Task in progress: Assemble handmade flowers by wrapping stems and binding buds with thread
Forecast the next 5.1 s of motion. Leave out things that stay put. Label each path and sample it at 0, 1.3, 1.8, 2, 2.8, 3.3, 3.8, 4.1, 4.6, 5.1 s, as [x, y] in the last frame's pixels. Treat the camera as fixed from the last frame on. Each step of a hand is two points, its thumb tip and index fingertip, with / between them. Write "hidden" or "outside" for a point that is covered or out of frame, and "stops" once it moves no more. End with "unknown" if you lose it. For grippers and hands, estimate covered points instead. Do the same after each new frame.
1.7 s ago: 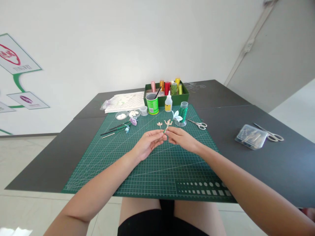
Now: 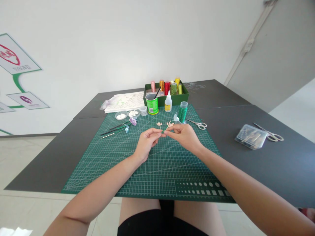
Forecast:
handmade flower stem with blue and peach blossoms: [169, 125] [163, 120] [181, 143] [186, 154] [182, 145] [180, 140] [162, 120] [167, 126] [183, 150] [173, 135]
left hand: [163, 133]/[164, 133] [160, 129]/[159, 131] [172, 146]/[170, 149] [175, 154]/[174, 157] [164, 139]/[164, 142] [168, 141]/[164, 143] [157, 127]/[155, 131] [161, 132]/[158, 134] [171, 148]/[169, 151] [166, 139]/[164, 141]
right hand: [164, 132]/[164, 135] [165, 130]/[166, 134] [168, 136]/[170, 137] [169, 142]/[170, 144] [167, 138]/[166, 142] [171, 131]/[172, 133] [166, 138]/[166, 141] [165, 141]/[162, 144] [171, 128]/[171, 131] [174, 127]/[173, 129]

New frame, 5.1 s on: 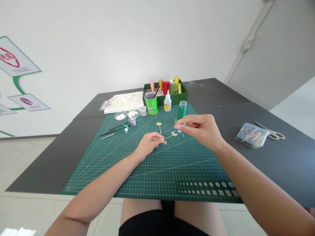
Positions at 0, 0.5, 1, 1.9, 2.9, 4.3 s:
handmade flower stem with blue and peach blossoms: [173, 134] [171, 134] [169, 135] [169, 129] [169, 125] [164, 122]
left hand: [166, 139]/[164, 141] [167, 135]/[165, 139] [171, 139]/[164, 138] [163, 134]/[163, 135] [168, 135]/[164, 136] [157, 128]/[157, 130]
right hand: [173, 126]/[173, 128] [170, 127]/[168, 128] [169, 127]/[167, 128] [165, 131]/[164, 134] [169, 127]/[166, 127] [167, 139]/[167, 142]

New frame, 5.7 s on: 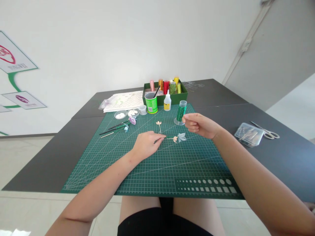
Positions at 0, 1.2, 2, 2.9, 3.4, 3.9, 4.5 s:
handmade flower stem with blue and peach blossoms: [174, 138] [161, 117] [149, 109] [144, 107] [166, 118] [167, 121] [166, 121]
left hand: [162, 138]/[165, 138] [155, 125]/[156, 123] [149, 122]/[149, 119] [141, 117]/[141, 113] [159, 128]/[161, 126] [159, 128]/[160, 125] [161, 131]/[163, 130]
right hand: [182, 117]/[182, 123] [179, 113]/[178, 113] [185, 111]/[183, 116] [203, 112]/[199, 103] [174, 121]/[167, 115] [178, 116]/[178, 121] [176, 120]/[175, 123]

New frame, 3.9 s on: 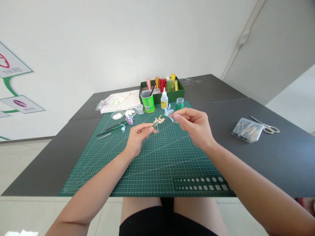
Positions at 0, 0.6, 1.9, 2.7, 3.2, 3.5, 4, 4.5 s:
handmade flower stem with blue and peach blossoms: [161, 120] [161, 121] [162, 123] [153, 113] [151, 113] [149, 112] [163, 121] [163, 123]
left hand: [154, 128]/[155, 125] [156, 131]/[158, 130] [155, 130]/[155, 127] [148, 122]/[147, 119] [146, 121]/[145, 119] [144, 121]/[144, 119] [155, 128]/[156, 126] [154, 129]/[156, 128]
right hand: [173, 115]/[172, 120] [170, 119]/[170, 122] [174, 123]/[174, 126] [161, 136]/[162, 139] [160, 140]/[162, 143] [169, 126]/[172, 130] [160, 134]/[154, 121] [161, 137]/[159, 139]

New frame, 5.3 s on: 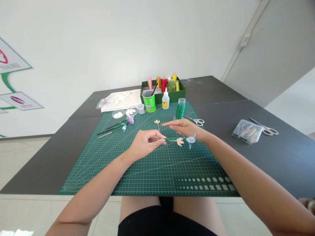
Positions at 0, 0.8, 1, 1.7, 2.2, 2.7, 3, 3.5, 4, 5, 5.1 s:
handmade flower stem with blue and peach blossoms: [179, 140] [159, 114] [159, 115] [168, 123] [163, 119] [160, 118] [171, 132] [184, 149] [178, 132] [164, 119] [163, 119]
left hand: [165, 140]/[165, 141] [153, 124]/[154, 123] [154, 124]/[155, 123] [160, 129]/[160, 128] [159, 128]/[158, 128] [155, 127]/[155, 127] [161, 135]/[162, 136] [168, 147]/[169, 144] [162, 135]/[165, 131] [152, 120]/[152, 126] [153, 121]/[151, 124]
right hand: [168, 127]/[161, 126] [171, 119]/[171, 123] [177, 115]/[179, 116] [162, 128]/[163, 132] [165, 135]/[162, 121] [159, 140]/[156, 141] [173, 119]/[168, 123] [173, 117]/[167, 118] [168, 125]/[165, 127] [168, 132]/[165, 134] [168, 131]/[165, 134]

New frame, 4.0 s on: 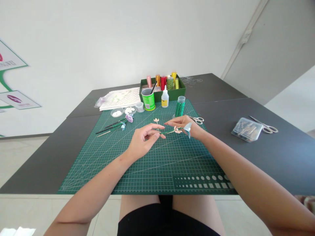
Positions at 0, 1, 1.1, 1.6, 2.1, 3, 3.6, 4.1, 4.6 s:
handmade flower stem with blue and peach blossoms: [177, 130] [163, 118] [162, 117] [163, 116] [160, 112] [164, 115] [162, 115] [166, 122] [178, 142]
left hand: [161, 133]/[164, 129] [151, 119]/[151, 125] [151, 120]/[150, 122] [155, 123]/[153, 129] [155, 124]/[155, 119] [159, 126]/[162, 127] [159, 126]/[160, 126] [157, 129]/[158, 137] [166, 144]/[167, 145]
right hand: [167, 124]/[164, 126] [167, 130]/[164, 132] [167, 130]/[164, 132] [167, 130]/[164, 132] [168, 131]/[165, 133] [160, 126]/[154, 122] [160, 127]/[159, 126] [167, 126]/[165, 130] [167, 126]/[169, 129]

